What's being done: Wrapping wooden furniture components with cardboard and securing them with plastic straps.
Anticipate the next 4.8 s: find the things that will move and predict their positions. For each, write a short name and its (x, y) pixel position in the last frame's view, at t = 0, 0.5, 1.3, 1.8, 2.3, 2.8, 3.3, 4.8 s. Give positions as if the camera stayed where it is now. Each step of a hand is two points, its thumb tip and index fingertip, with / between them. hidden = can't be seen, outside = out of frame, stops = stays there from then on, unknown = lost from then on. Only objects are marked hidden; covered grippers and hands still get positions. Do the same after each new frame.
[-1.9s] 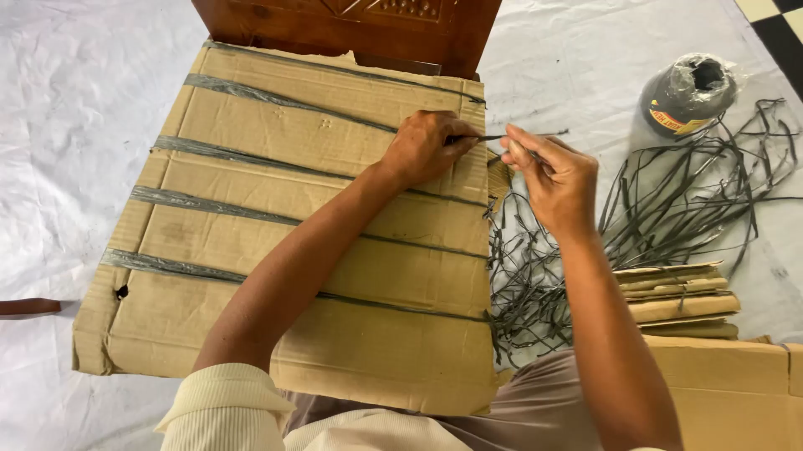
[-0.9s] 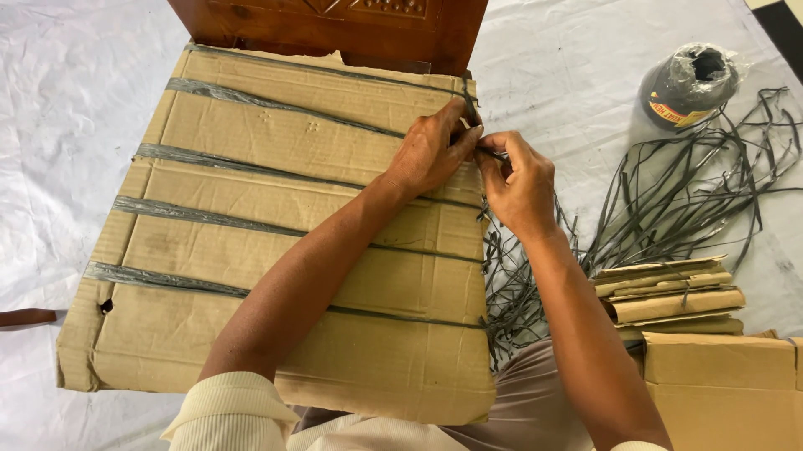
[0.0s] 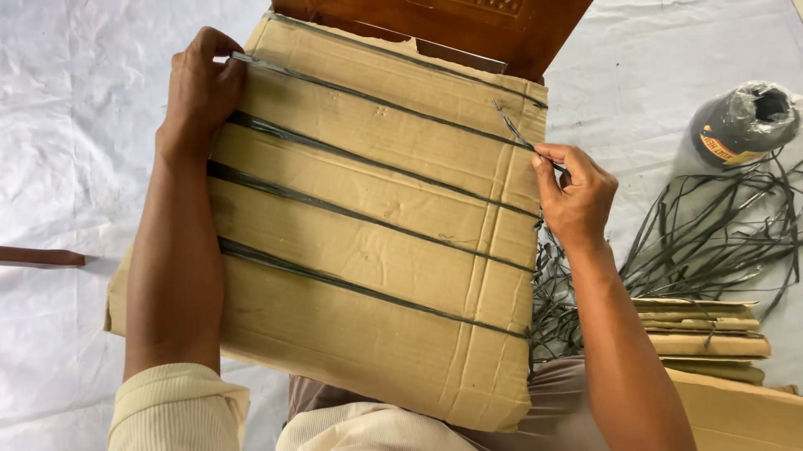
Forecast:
left hand: (233, 58)/(233, 46) (321, 71)/(320, 40) (536, 167)/(533, 154) (545, 147)/(532, 148) (541, 141)/(520, 149) (559, 130)/(553, 146) (564, 141)/(550, 153) (538, 152)/(541, 145)
right hand: (538, 154)/(541, 148) (551, 150)/(561, 149) (545, 161)/(538, 155) (552, 146)/(561, 147) (533, 161)/(538, 157) (533, 158)/(537, 152) (560, 155)/(551, 158) (551, 156)/(545, 152)

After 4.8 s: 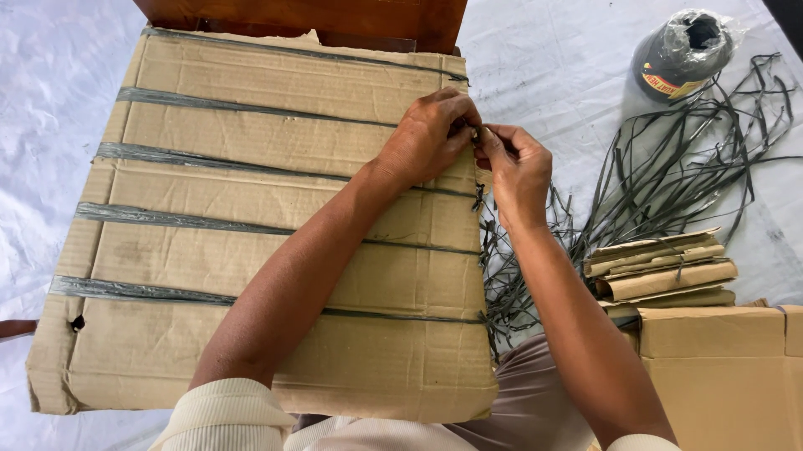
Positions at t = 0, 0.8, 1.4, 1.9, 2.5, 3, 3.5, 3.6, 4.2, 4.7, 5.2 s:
left hand: (469, 130)/(471, 122) (471, 130)/(470, 123) (469, 126)/(475, 119) (467, 136)/(469, 124) (465, 128)/(461, 119) (464, 124)/(461, 116) (501, 138)/(497, 134) (504, 143)/(503, 136) (495, 192)/(496, 182) (503, 360)/(517, 350) (374, 426)/(381, 404)
right hand: (485, 131)/(479, 128) (484, 140)/(483, 134) (486, 141)/(498, 119) (489, 141)/(497, 117) (481, 162)/(480, 159) (477, 172)/(479, 168) (503, 176)/(508, 168) (512, 187)/(516, 181) (522, 306)/(527, 302) (505, 430)/(509, 415) outside

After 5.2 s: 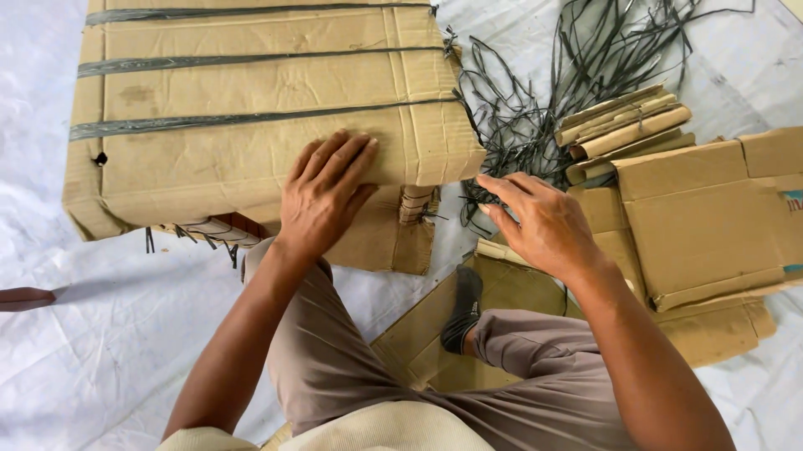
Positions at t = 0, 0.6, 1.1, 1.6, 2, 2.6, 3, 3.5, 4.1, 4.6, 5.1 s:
dark gray plastic strap: hidden hidden hidden hidden hidden (509, 201) (436, 265) (348, 287) (258, 205) (297, 201) (190, 153)
left hand: (375, 184)/(374, 142) (371, 161)/(374, 144) (454, 243)/(468, 240) (434, 277)/(440, 264) (412, 299)/(419, 278) (398, 331)/(402, 308) (409, 306)/(412, 271) (305, 298)/(305, 298) outside (102, 115)/(112, 143) (343, 119)/(337, 121)
right hand: (485, 209)/(480, 178) (488, 222)/(484, 201) (515, 237)/(507, 224) (568, 234)/(559, 233) (541, 222)/(535, 218) (520, 212)/(520, 217) (447, 274)/(447, 274) (385, 284)/(391, 276) (479, 183)/(480, 187) (496, 140)/(497, 145) (517, 124)/(511, 130)

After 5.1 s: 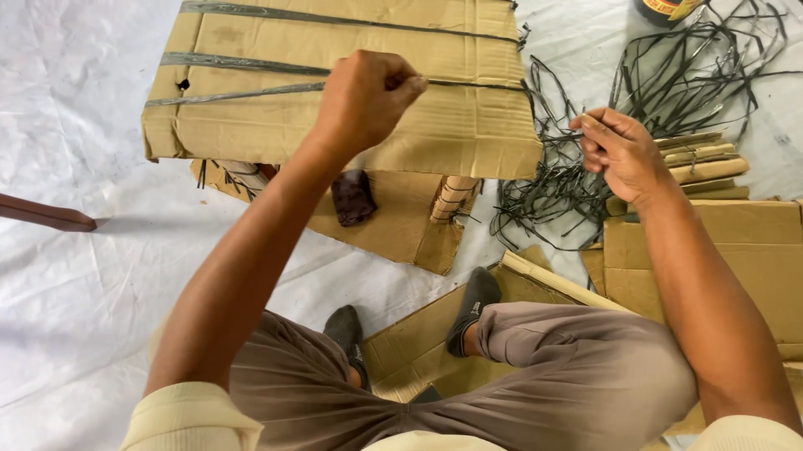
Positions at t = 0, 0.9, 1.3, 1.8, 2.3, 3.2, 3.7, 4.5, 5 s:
dark gray plastic strap: (270, 90) (336, 110) stops
left hand: (423, 79)/(415, 83) (549, 112)/(534, 123) (536, 128)/(537, 124) (538, 116)/(535, 114) (534, 125)/(535, 115) (553, 123)/(557, 111) (539, 94)/(516, 112) (533, 70)/(529, 102) (538, 72)/(536, 99)
right hand: (586, 124)/(578, 129) (559, 133)/(553, 143) (572, 125)/(568, 138) (579, 138)/(567, 122) (549, 110)/(551, 108) (555, 115)/(543, 122) (539, 122)/(547, 111) (541, 125)/(548, 113) (568, 117)/(557, 129)

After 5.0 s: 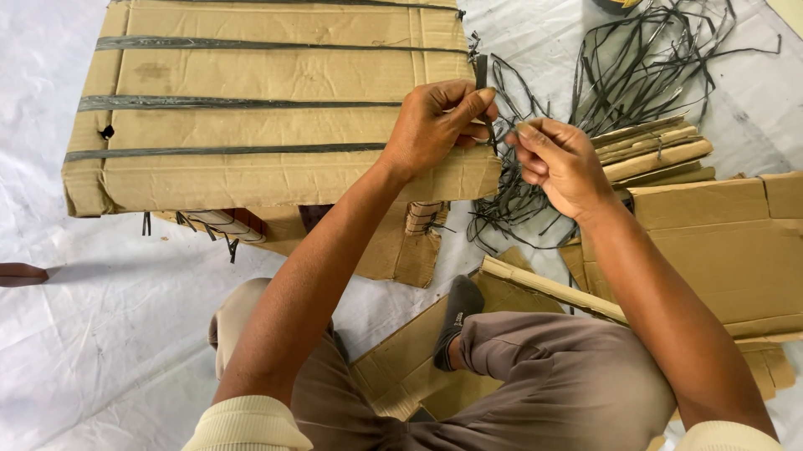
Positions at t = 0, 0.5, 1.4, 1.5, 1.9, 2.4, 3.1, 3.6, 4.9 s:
dark gray plastic strap: (279, 149) (281, 147) (277, 146) (277, 147) (276, 147) (279, 146) (274, 149) (275, 146) (296, 133)
left hand: (487, 90)/(489, 116) (491, 113)/(499, 105) (487, 139)/(489, 131) (488, 138)/(490, 129) (490, 136)/(491, 129) (487, 138)/(494, 128) (481, 138)/(479, 131) (480, 142)/(481, 132) (495, 176)/(506, 156)
right hand: (525, 131)/(516, 143) (493, 140)/(490, 145) (502, 136)/(502, 137) (502, 139)/(500, 137) (500, 145)/(501, 138) (513, 143)/(505, 136) (508, 166)/(513, 176) (511, 176)/(516, 178) (473, 171)/(480, 155)

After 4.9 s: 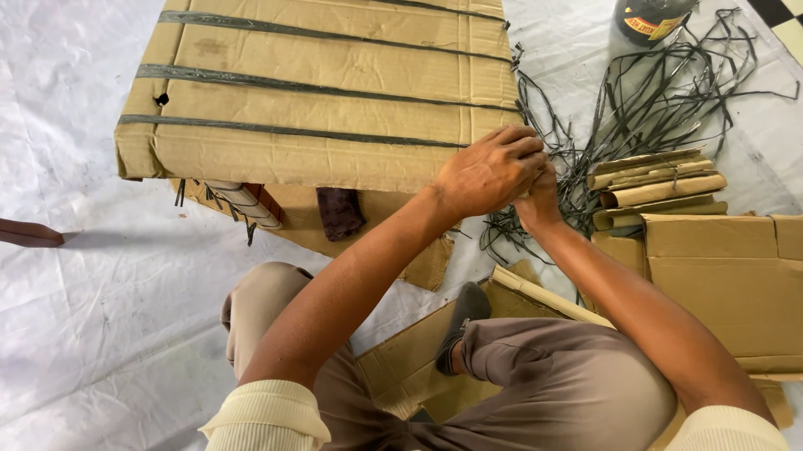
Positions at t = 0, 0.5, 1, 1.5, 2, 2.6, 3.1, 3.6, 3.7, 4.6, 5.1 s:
flattened cardboard box with blue label: (740, 291) (740, 291) (740, 291) (740, 291) (740, 291) (740, 291) (740, 291) (755, 309) (751, 305) (741, 296) (748, 292)
left hand: (525, 181)/(538, 162) (525, 181)/(537, 160) (524, 187)/(543, 161) (468, 262)/(473, 248) (404, 295)/(411, 272) (455, 304)/(463, 286) (462, 307)/(472, 292) (460, 343)/(477, 319) (452, 349)/(470, 323) stops
right hand: (499, 176)/(508, 162) (512, 196)/(509, 183) (480, 246)/(469, 242) (484, 261)/(476, 254) (501, 259)/(493, 251) (572, 292)/(561, 281) (621, 346)/(615, 334) (692, 377)/(689, 371) (695, 384)/(693, 381) (654, 356)/(656, 363) (664, 338)/(660, 331)

